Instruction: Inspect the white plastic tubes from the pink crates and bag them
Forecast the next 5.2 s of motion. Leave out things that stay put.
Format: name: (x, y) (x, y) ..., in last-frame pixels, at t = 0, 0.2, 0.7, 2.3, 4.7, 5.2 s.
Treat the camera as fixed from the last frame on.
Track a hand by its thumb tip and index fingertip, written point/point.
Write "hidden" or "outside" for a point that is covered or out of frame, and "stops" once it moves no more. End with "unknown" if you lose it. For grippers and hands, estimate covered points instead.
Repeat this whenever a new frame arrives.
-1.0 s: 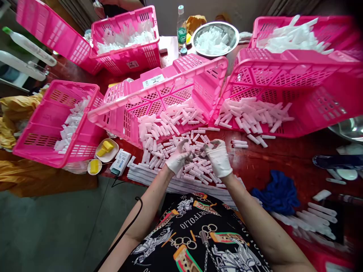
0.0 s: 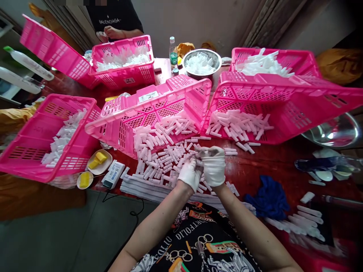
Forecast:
white plastic tube: (196, 156) (199, 158) (205, 160) hidden hidden hidden
small clear plastic bag: (204, 153) (213, 152) (215, 150) hidden hidden hidden
left hand: (195, 158)/(195, 155) (195, 159)/(193, 157) (207, 161)/(204, 164) (154, 162)/(156, 162) (152, 154)/(147, 153) (172, 156)/(170, 152)
right hand: (201, 154)/(208, 152) (218, 149)/(222, 147) (221, 149)/(220, 148) (217, 158)/(218, 160) (224, 149)/(223, 151) (204, 155)/(203, 155)

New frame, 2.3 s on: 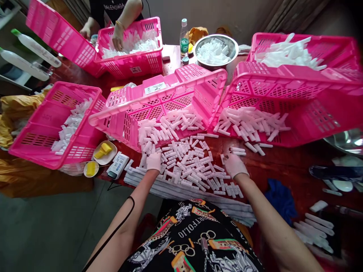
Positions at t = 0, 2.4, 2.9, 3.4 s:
white plastic tube: hidden hidden (175, 150) (200, 157)
left hand: (157, 156)/(159, 156) (156, 149)/(151, 147) (176, 152)/(174, 148) unknown
right hand: (223, 158)/(224, 159) (232, 149)/(230, 150) (210, 153)/(208, 153) (210, 151)/(208, 152)

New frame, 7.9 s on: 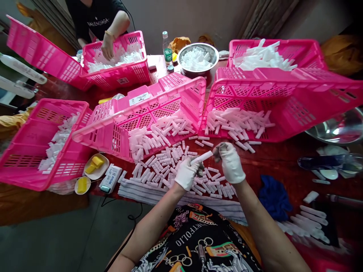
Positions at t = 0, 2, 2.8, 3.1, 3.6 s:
white plastic tube: hidden (196, 146) (198, 146) (206, 151) hidden
left hand: (203, 159)/(202, 159) (197, 149)/(195, 145) (199, 149)/(198, 147) (202, 156)/(202, 157) (184, 134)/(184, 135)

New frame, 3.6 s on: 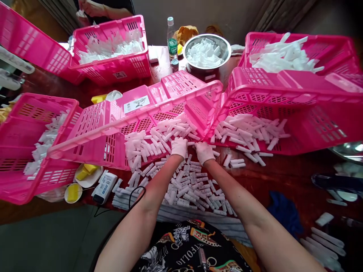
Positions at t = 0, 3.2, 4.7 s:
left hand: (187, 142)/(187, 143) (205, 182)/(205, 178) (190, 138)/(189, 138)
right hand: (194, 147)/(196, 149) (209, 163)/(214, 170) (212, 186)/(208, 183)

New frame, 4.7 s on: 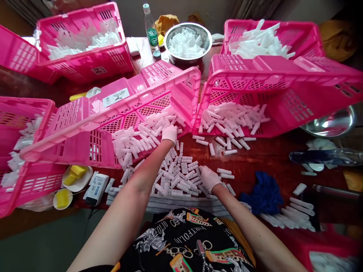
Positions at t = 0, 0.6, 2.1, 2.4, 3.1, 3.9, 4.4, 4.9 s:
white plastic tube: hidden (180, 153) (195, 164) (198, 164) (203, 165) (210, 182) (197, 212) (176, 207)
small clear plastic bag: hidden (195, 157) (203, 156) (207, 156) (214, 155) (217, 174) (218, 184) (206, 194)
left hand: (179, 130)/(178, 130) (186, 154)/(179, 144) (195, 168)/(194, 166) unknown
right hand: (203, 173)/(200, 172) (198, 153)/(203, 152) (202, 149)/(203, 159) unknown

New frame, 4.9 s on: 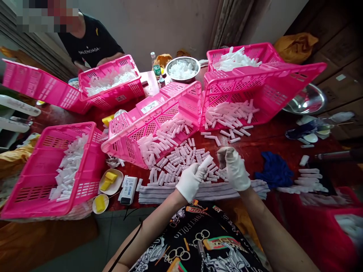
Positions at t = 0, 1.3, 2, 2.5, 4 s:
white plastic tube: (205, 163) (222, 162) hidden hidden hidden
left hand: (208, 167)/(204, 175) (213, 166)/(209, 164) (187, 146)/(182, 146) (206, 151)/(203, 149) (186, 160)/(185, 157)
right hand: (222, 151)/(216, 156) (224, 148)/(227, 153) (234, 164)/(233, 163) (212, 138)/(212, 141) (221, 166)/(220, 168)

